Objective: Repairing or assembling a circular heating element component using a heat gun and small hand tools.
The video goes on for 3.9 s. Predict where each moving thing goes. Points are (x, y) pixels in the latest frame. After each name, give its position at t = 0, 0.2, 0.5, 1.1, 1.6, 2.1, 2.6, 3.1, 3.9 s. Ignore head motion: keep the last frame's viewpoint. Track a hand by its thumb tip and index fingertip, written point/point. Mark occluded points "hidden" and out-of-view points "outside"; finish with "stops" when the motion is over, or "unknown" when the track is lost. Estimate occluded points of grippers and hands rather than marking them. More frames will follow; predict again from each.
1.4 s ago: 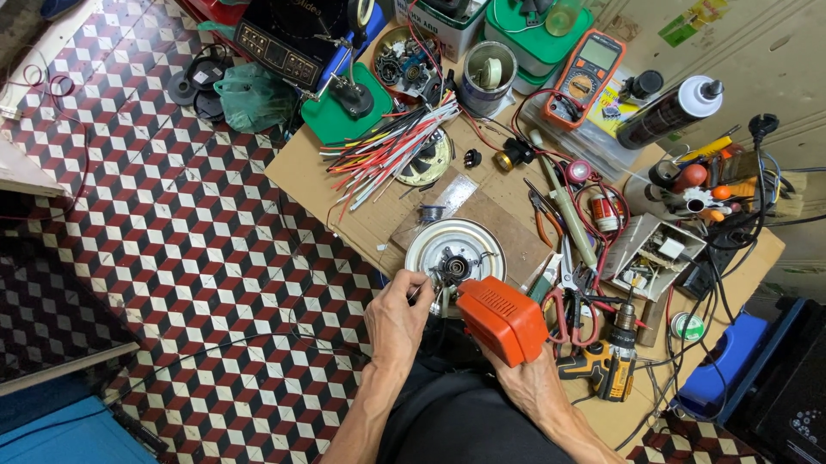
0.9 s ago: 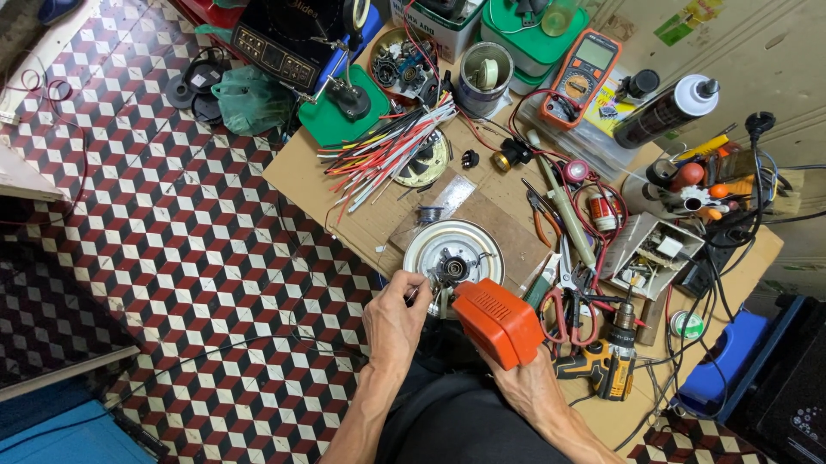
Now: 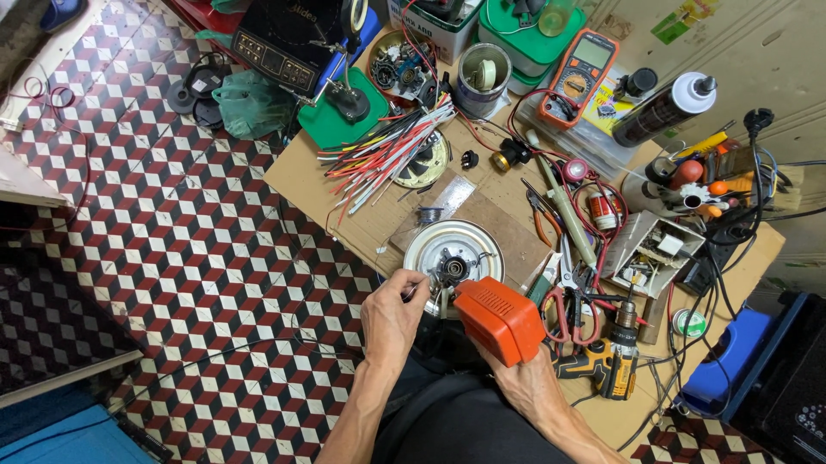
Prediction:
right hand: (484, 352)/(471, 332) (483, 350)/(477, 326) (483, 351)/(475, 328) (477, 341)/(482, 307) (490, 353)/(488, 340) (495, 356)/(490, 345) (484, 353)/(474, 327) (477, 346)/(479, 310) (478, 349)/(480, 314)

